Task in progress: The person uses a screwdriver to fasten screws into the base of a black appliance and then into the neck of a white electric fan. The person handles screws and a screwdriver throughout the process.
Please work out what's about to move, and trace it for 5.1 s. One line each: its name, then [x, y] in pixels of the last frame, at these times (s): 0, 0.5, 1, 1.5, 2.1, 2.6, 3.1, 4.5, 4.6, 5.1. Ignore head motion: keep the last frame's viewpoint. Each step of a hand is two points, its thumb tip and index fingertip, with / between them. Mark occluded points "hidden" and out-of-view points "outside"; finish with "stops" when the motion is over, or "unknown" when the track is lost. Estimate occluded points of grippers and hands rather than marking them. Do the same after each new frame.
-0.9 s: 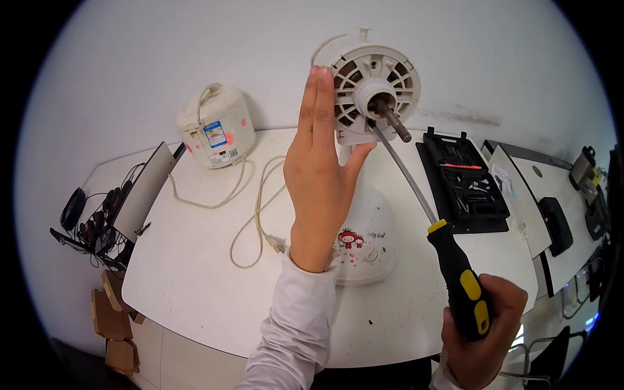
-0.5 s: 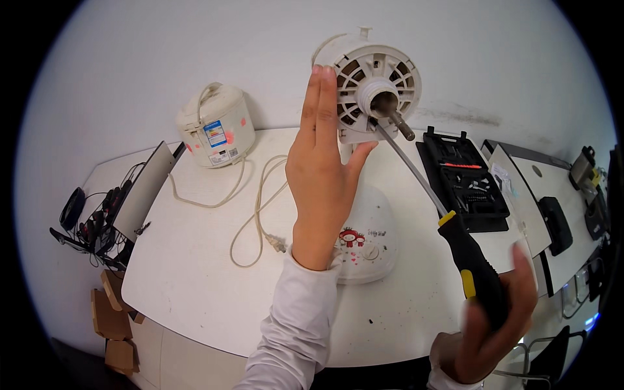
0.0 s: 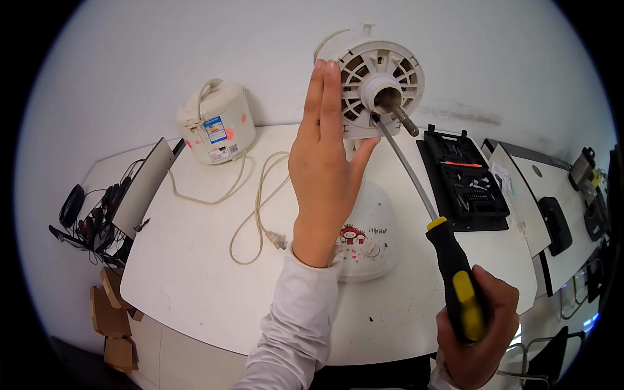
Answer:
black and yellow screwdriver: [439, 231] [449, 225] [447, 222] [445, 222] [443, 222] [447, 221] [442, 224] [412, 235] [416, 235] [410, 235]
left hand: [372, 140]/[335, 66] [389, 226]/[414, 152] [442, 266]/[464, 239] [442, 268]/[478, 236] [450, 274]/[471, 254] [452, 274]/[467, 256] [357, 154]/[329, 72] [368, 140]/[337, 75] stops
right hand: [433, 315]/[473, 271] [487, 295]/[482, 286] [464, 315]/[509, 262] [456, 316]/[493, 303] [448, 333]/[506, 294] [452, 315]/[493, 296] [439, 324]/[494, 295] [395, 331]/[442, 316] [401, 336]/[449, 314] [387, 333]/[438, 321]

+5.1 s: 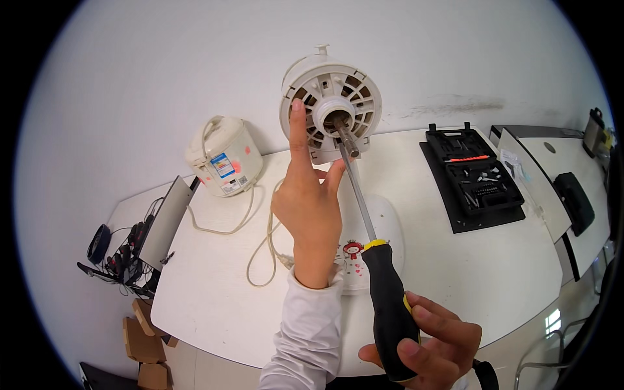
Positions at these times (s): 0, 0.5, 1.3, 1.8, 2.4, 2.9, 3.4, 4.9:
black and yellow screwdriver: [376, 253] [377, 247] [573, 319] [501, 233] [491, 230] [499, 278] [504, 293] [522, 382]
small metal screw: hidden hidden hidden hidden hidden [476, 250] [482, 255] [488, 243]
left hand: [347, 160]/[295, 109] [343, 159]/[296, 110] [354, 150]/[305, 103] [345, 157]/[300, 88] [353, 155]/[297, 104] [355, 192]/[327, 151] [464, 261]/[469, 253] [487, 235]/[485, 243]

